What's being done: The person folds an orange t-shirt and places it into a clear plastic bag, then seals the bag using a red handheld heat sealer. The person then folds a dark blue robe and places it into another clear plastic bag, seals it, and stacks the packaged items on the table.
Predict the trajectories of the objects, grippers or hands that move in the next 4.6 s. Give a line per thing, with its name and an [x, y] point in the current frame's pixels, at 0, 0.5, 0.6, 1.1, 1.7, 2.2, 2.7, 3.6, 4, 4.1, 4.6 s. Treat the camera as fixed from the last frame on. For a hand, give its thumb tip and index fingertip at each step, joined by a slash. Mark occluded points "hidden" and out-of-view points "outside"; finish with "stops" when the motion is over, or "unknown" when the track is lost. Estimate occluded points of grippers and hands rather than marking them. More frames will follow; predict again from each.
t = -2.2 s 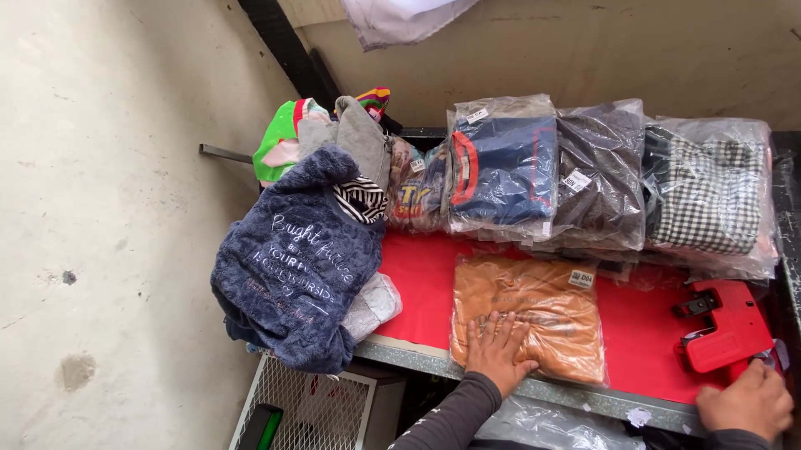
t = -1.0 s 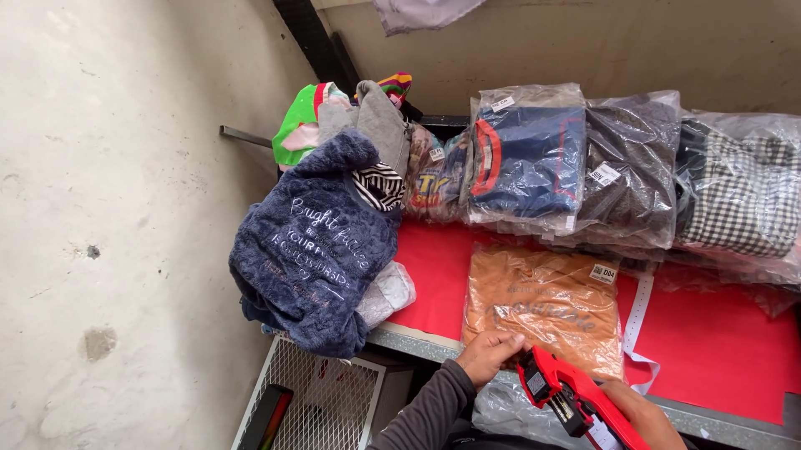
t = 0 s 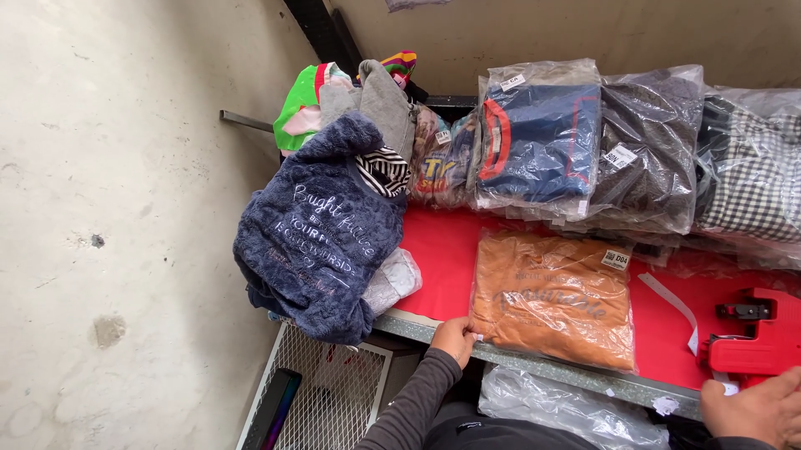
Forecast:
orange shirt in clear bag: [552, 299] [552, 299] [551, 298] [548, 294] [513, 282] [457, 124] [440, 124] [440, 135] [440, 138] [436, 148] [436, 148]
navy fleece top with white lettering: [320, 230] [320, 230] [320, 230] [320, 230] [320, 230] [320, 230] [320, 230] [320, 230] [320, 230] [311, 238] [381, 232]
left hand: [472, 335]/[476, 335] [472, 334]/[465, 320] [482, 329]/[461, 303] [494, 298]/[466, 279] [507, 316]/[497, 307] [465, 171]/[430, 143] [437, 138]/[435, 126] [437, 157]/[421, 139] [422, 171]/[417, 155] [387, 172]/[382, 150] [408, 201]/[409, 185]
right hand: [713, 386]/[796, 368] [592, 332]/[644, 316] [582, 330]/[644, 317] [577, 329]/[603, 316] [568, 314]/[537, 307] [517, 200]/[518, 173] [540, 187]/[549, 156] [454, 170]/[454, 149] [452, 174]/[448, 152] [439, 192]/[437, 183] [496, 250]/[493, 239]

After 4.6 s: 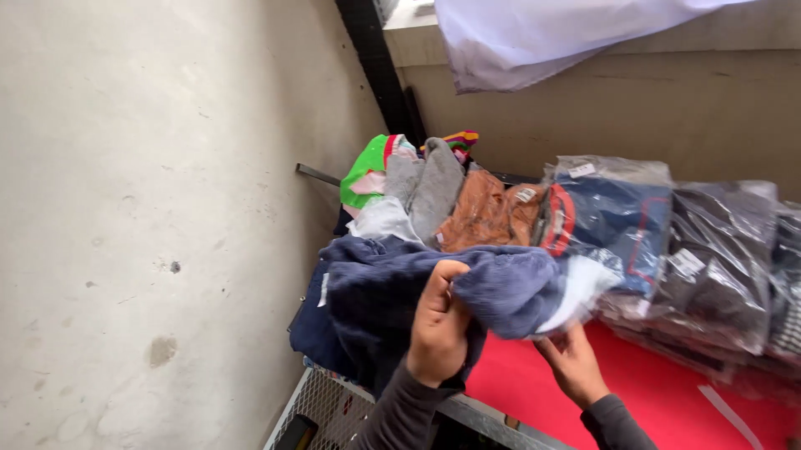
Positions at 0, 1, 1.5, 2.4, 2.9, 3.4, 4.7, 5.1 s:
navy fleece top with white lettering: [425, 300] [576, 417] [591, 416] [590, 394] [581, 404] [591, 413] [599, 423] [591, 416]
left hand: [467, 289]/[470, 273] [449, 380]/[454, 352] [491, 348]/[483, 347] [484, 284]/[460, 265] [510, 391]/[489, 349] [507, 402]/[490, 366] outside/[540, 425] outside
right hand: [540, 335]/[537, 322] [680, 421]/[678, 401] outside [782, 311]/outside [679, 391]/[703, 410] [720, 410]/[734, 413] outside outside

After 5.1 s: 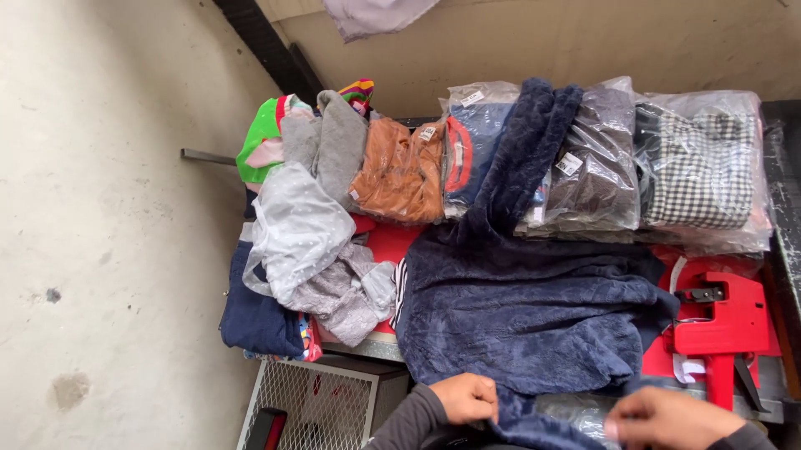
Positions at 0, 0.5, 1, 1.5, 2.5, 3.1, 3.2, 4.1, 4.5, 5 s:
navy fleece top with white lettering: [526, 323] [528, 324] [534, 325] [534, 325] [533, 317] [531, 304] [530, 301] [535, 302] [533, 311] [526, 310]
left hand: [492, 411]/[493, 425] [500, 383]/[465, 321] [470, 394]/[480, 340] [482, 414]/[480, 404] [424, 311]/[422, 310] [421, 312]/[418, 304] [427, 318]/[416, 302] [398, 348]/[400, 339] [431, 342]/[422, 323] [448, 328]/[437, 292]
right hand: [607, 418]/[619, 429] [598, 355]/[624, 367] [657, 369]/[675, 390] [617, 380]/[618, 370] [623, 346]/[643, 340] [618, 279]/[624, 265] [599, 295]/[614, 287] [675, 376]/[659, 355] [590, 307]/[622, 289] [588, 359]/[564, 338]

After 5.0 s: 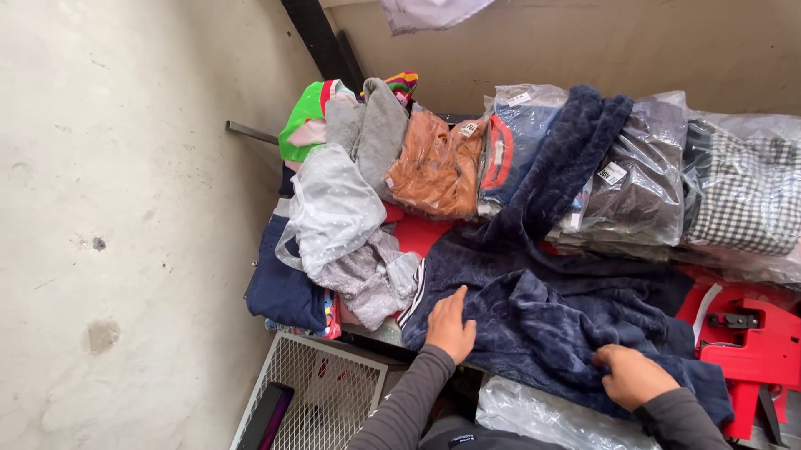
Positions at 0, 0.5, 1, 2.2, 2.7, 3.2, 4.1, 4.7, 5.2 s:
navy fleece top with white lettering: [551, 318] [561, 321] [568, 316] [563, 323] [549, 320] [553, 316] [556, 319] [545, 326] [544, 328]
left hand: [470, 326]/[462, 290] [463, 314]/[464, 309] [451, 305]/[451, 293] [449, 310]/[451, 305] [458, 345]/[466, 325] [514, 339]/[497, 304] [477, 245]/[479, 233] [464, 315]/[458, 305] [483, 275]/[491, 268]
right hand: [611, 374]/[587, 350] [698, 325]/[697, 313] [724, 351]/[717, 338] [698, 372]/[682, 347] [652, 400]/[651, 379] [579, 366]/[601, 325] [639, 287]/[637, 272] [566, 267]/[576, 268] [486, 351]/[488, 353]

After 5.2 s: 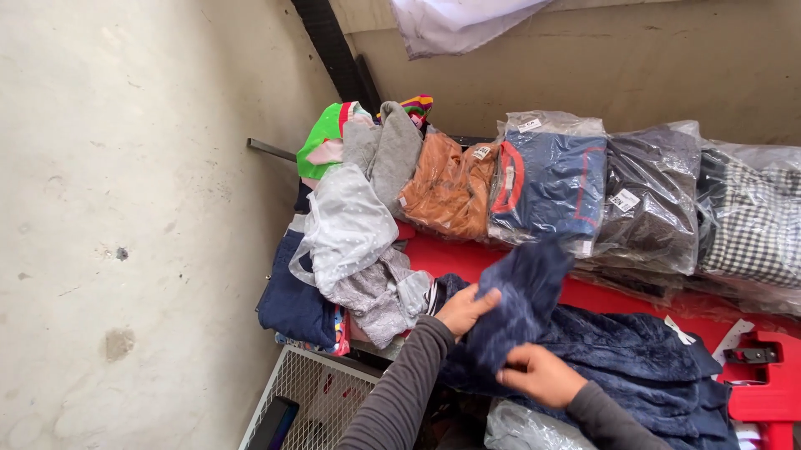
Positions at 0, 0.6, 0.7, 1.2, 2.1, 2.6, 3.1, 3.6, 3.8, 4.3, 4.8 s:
navy fleece top with white lettering: [557, 350] [573, 359] [574, 359] [578, 364] [567, 361] [560, 356] [555, 348] [619, 357] [585, 351] [574, 352] [578, 353]
left hand: [496, 293]/[504, 286] [529, 387]/[541, 344] [517, 419]/[533, 346] [474, 350]/[465, 344] [528, 355]/[514, 315] [490, 329]/[478, 306] [492, 330]/[478, 305] [559, 345]/[550, 317] [530, 299]/[536, 298] [544, 326]/[518, 309] [558, 298]/[545, 294]
right hand: [498, 371]/[499, 373] [574, 404]/[557, 377] [594, 443]/[578, 430] [699, 363]/[711, 359] [671, 337]/[669, 324] [654, 396]/[657, 378] [628, 352]/[672, 376] [696, 351]/[731, 345] [541, 384]/[543, 340] [561, 417]/[569, 381] [558, 406]/[557, 376]

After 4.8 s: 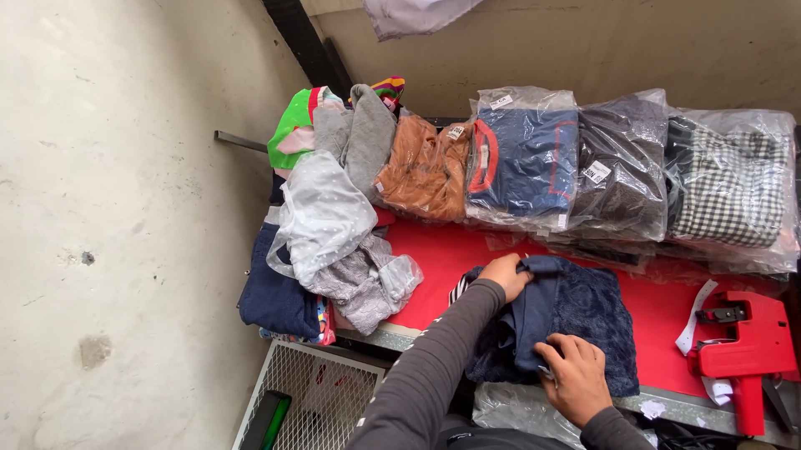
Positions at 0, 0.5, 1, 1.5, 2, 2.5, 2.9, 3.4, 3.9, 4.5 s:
navy fleece top with white lettering: [556, 325] [547, 324] [562, 339] [547, 337] [549, 351] [549, 351] [550, 302] stops
clear plastic bag: hidden hidden hidden hidden hidden hidden hidden hidden [548, 426] [578, 377]
left hand: [534, 273]/[523, 271] [499, 289]/[500, 272] [487, 227]/[498, 279] [495, 295]/[489, 300] [498, 321]/[475, 327] [508, 326]/[488, 322] [516, 290]/[488, 263] [540, 351]/[518, 302] [515, 414]/[523, 402] [523, 362]/[508, 313]
right hand: [539, 378]/[537, 349] [537, 360]/[524, 338] [590, 315]/[584, 303] [595, 308]/[601, 312] [618, 328]/[622, 343] [584, 323]/[590, 334] [589, 294]/[620, 281] [559, 335]/[569, 296] [575, 379]/[578, 362] [605, 334]/[608, 343]

